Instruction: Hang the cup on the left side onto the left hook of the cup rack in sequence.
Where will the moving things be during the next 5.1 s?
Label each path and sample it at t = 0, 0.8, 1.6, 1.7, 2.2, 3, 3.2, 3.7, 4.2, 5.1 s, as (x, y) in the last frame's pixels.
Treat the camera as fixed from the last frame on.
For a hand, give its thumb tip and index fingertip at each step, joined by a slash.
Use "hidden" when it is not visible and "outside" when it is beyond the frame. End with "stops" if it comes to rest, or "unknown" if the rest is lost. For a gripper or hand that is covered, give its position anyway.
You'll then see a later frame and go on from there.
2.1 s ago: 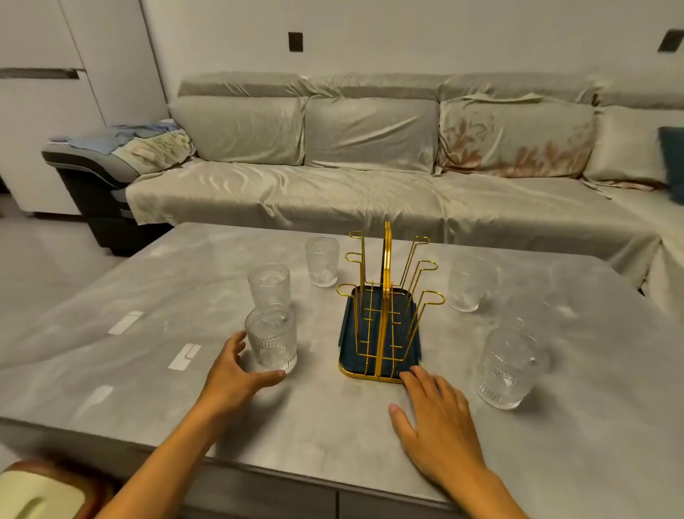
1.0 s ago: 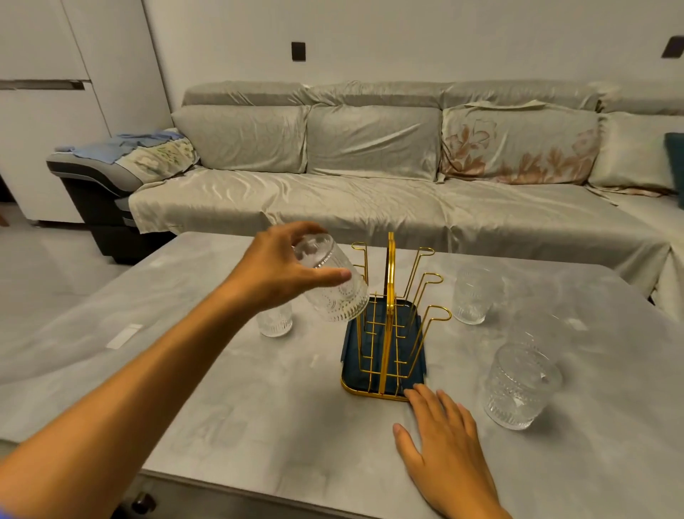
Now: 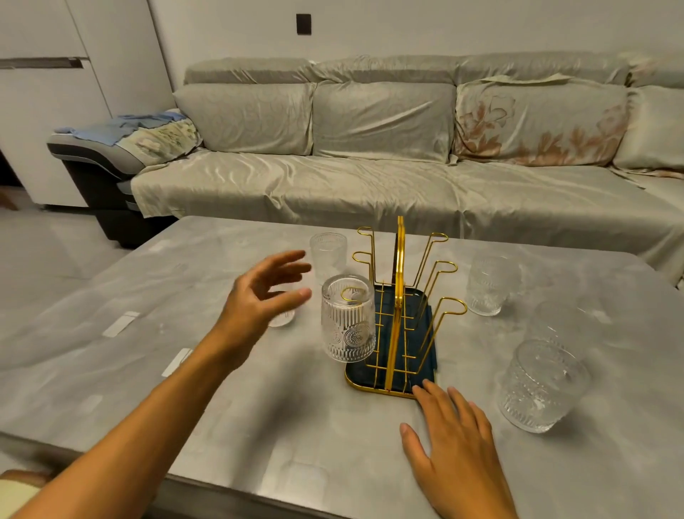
clear ribbed glass cup: (279, 307) (267, 237) (357, 238) (359, 245) (363, 267) (355, 267) stops
clear ribbed glass cup: (328, 256) (328, 256) (328, 256) (328, 256) (328, 256) (328, 256) (328, 256) (318, 244) (320, 181) (366, 236)
left hand: (293, 289)/(287, 259) (277, 258)/(248, 232) (363, 245)/(354, 203) (365, 254)/(357, 212) (367, 275)/(366, 237) (312, 265)/(298, 249) (332, 279)/(312, 260) (328, 259)/(302, 256) (329, 171)/(302, 149) (374, 243)/(362, 211)
right hand: (402, 416)/(413, 373) (397, 415)/(409, 370) (398, 418)/(409, 371) (399, 419)/(408, 371) (398, 421)/(408, 371) (401, 401)/(413, 426) (399, 417)/(410, 419) (410, 393)/(416, 420) (411, 402)/(416, 424) (413, 392)/(414, 422)

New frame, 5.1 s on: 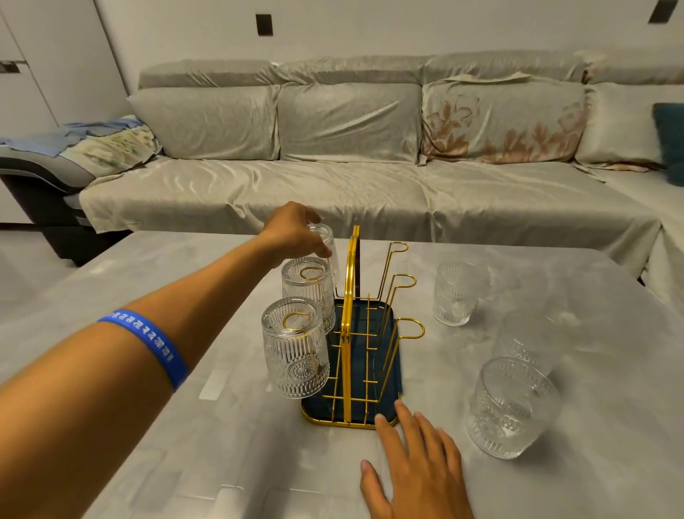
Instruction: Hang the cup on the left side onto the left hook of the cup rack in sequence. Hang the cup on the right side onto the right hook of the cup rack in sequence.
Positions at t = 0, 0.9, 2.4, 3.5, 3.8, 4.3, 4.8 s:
clear ribbed glass cup: (512, 409) (512, 409) (529, 341) (409, 358) stops
clear ribbed glass cup: (527, 345) (527, 345) (527, 345) (527, 345) (527, 345) (525, 348) (476, 235)
left hand: (330, 256)/(317, 221) (241, 268)/(241, 258) (334, 473)/(312, 398) stops
right hand: (371, 430)/(378, 457) (362, 457)/(375, 403) (539, 344)/(591, 283) (388, 356)/(408, 313) (390, 363)/(412, 309) (495, 375)/(543, 351) (473, 220)/(516, 197)

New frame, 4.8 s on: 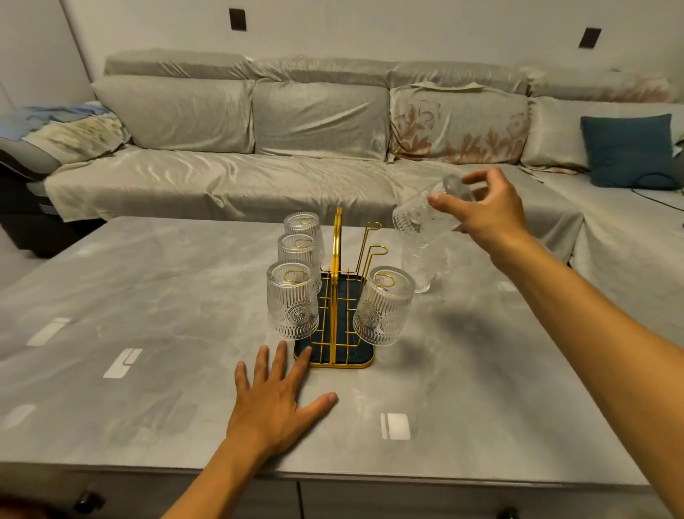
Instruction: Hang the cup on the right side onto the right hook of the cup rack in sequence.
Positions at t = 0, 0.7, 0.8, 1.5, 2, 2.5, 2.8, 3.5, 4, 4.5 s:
clear ribbed glass cup: (432, 211) (383, 252) (380, 255) (375, 265) stops
clear ribbed glass cup: (421, 268) (421, 268) (421, 268) (421, 268) (421, 268) (419, 257) (428, 219) (368, 198) (357, 217) (353, 223)
right hand: (428, 195)/(459, 181) (365, 246)/(377, 225) (364, 250)/(375, 229) (365, 245)/(376, 236) (405, 276)/(443, 260) (401, 275)/(429, 264) (423, 233)/(441, 223) (367, 199)/(389, 181) (358, 228)/(372, 210) (356, 238)/(369, 218)

